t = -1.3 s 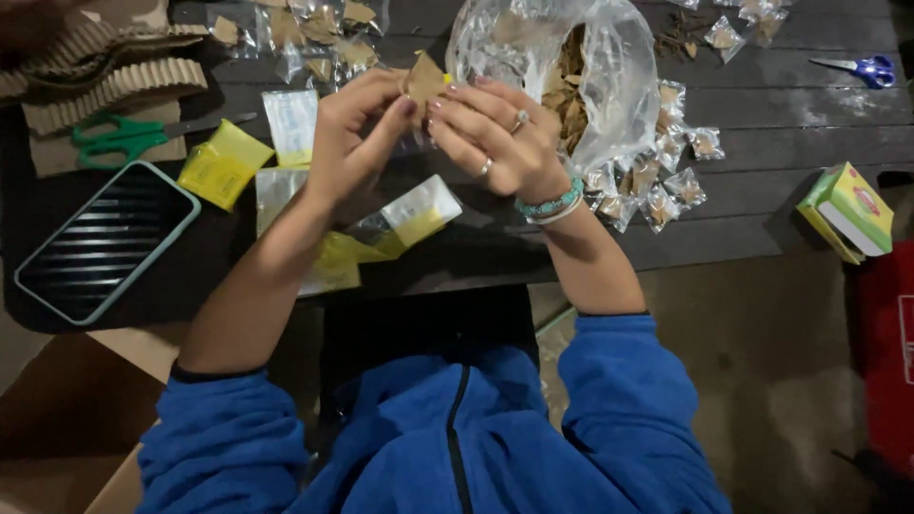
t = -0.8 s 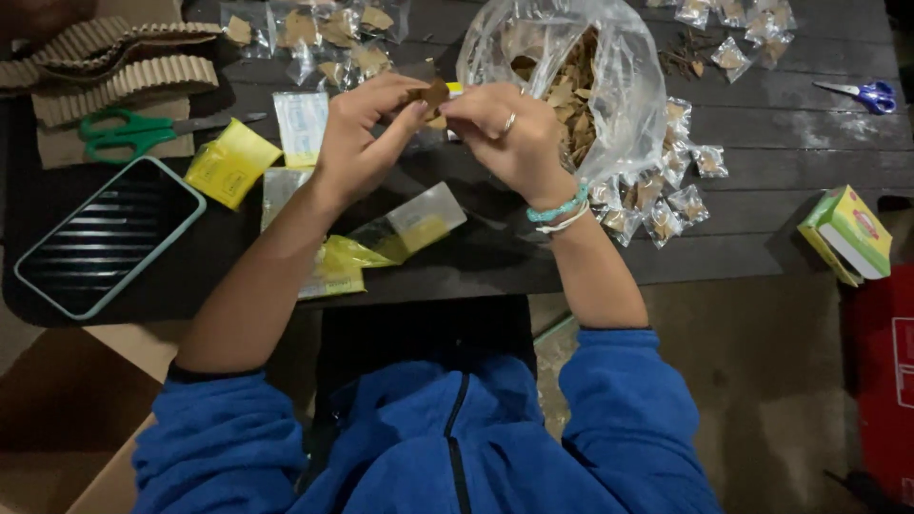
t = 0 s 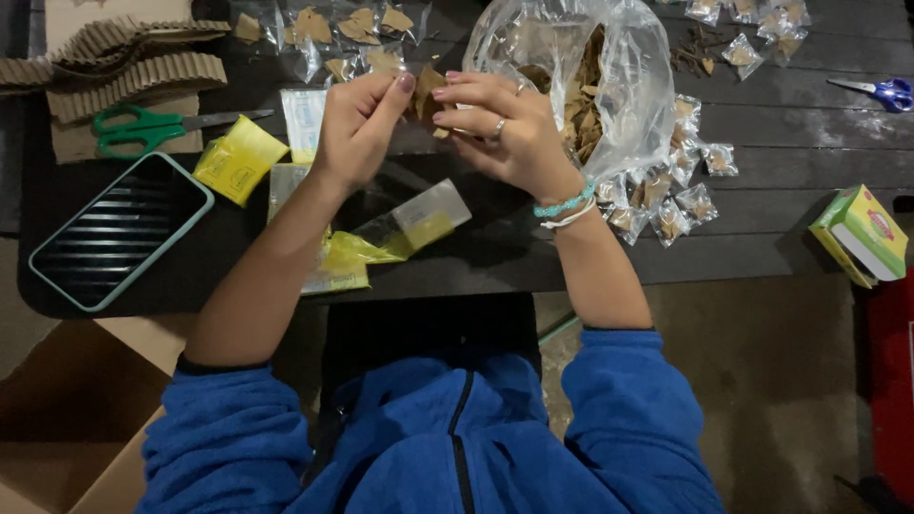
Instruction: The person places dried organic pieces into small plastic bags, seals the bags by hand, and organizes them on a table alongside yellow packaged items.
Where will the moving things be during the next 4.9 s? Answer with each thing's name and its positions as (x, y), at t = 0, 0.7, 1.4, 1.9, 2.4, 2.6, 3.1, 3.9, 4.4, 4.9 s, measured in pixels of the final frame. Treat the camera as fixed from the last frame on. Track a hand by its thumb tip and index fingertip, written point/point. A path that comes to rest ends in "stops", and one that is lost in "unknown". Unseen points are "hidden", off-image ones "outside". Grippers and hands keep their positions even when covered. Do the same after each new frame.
dried brown leaf piece: (428, 94) (430, 108) (434, 108) (440, 98) (429, 102) (435, 102) (469, 96) (461, 115) (443, 129) (440, 133)
small clear plastic bag: (410, 126) (415, 130) (428, 120) (430, 101) (428, 101) (429, 103) (426, 119) (418, 126) (412, 136) (414, 139)
left hand: (407, 81)/(405, 123) (419, 98)/(428, 123) (429, 106)/(440, 103) (420, 120)/(437, 106) (413, 109)/(426, 99) (429, 109)/(432, 98) (443, 111)/(407, 69) (440, 136)/(421, 76) (442, 138)/(428, 78) (442, 142)/(432, 79)
right hand: (442, 134)/(437, 118) (445, 143)/(435, 128) (456, 107)/(444, 102) (454, 98)/(446, 71) (444, 110)/(435, 91) (452, 101)/(445, 87) (473, 96)/(480, 84) (463, 116)/(466, 101) (454, 124)/(456, 116) (453, 128)/(446, 123)

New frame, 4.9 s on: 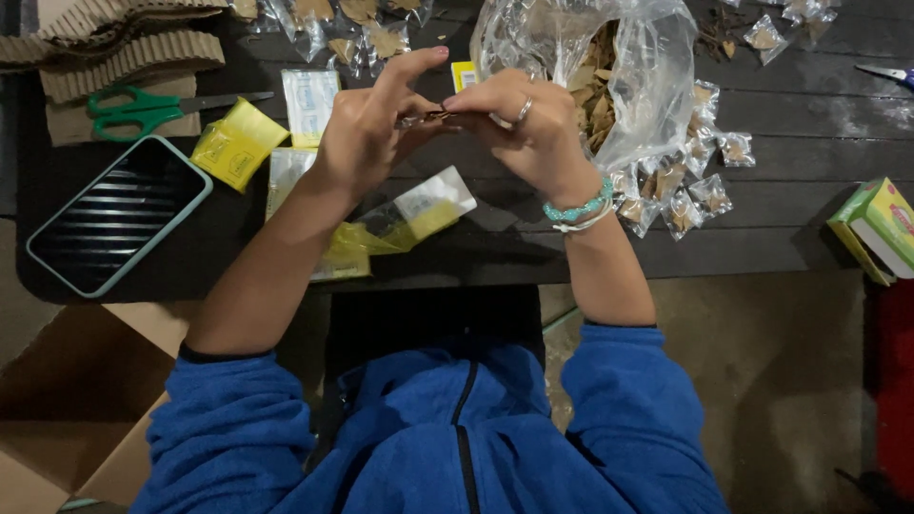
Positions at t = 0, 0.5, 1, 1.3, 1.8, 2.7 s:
dried brown leaf piece: (444, 116) (452, 101) (438, 98) (423, 95) (420, 94) (406, 92)
small clear plastic bag: (417, 121) (431, 107) (427, 113) (418, 111) (416, 112) (405, 105)
left hand: (446, 125)/(437, 58) (448, 118)/(433, 63) (449, 114)/(436, 62) (443, 105)/(425, 54) (435, 100)/(420, 51) (409, 95)/(425, 49)
right hand: (458, 110)/(451, 105) (465, 103)/(459, 89) (465, 103)/(447, 95) (447, 113)/(440, 93) (463, 108)/(444, 81) (429, 112)/(417, 79)

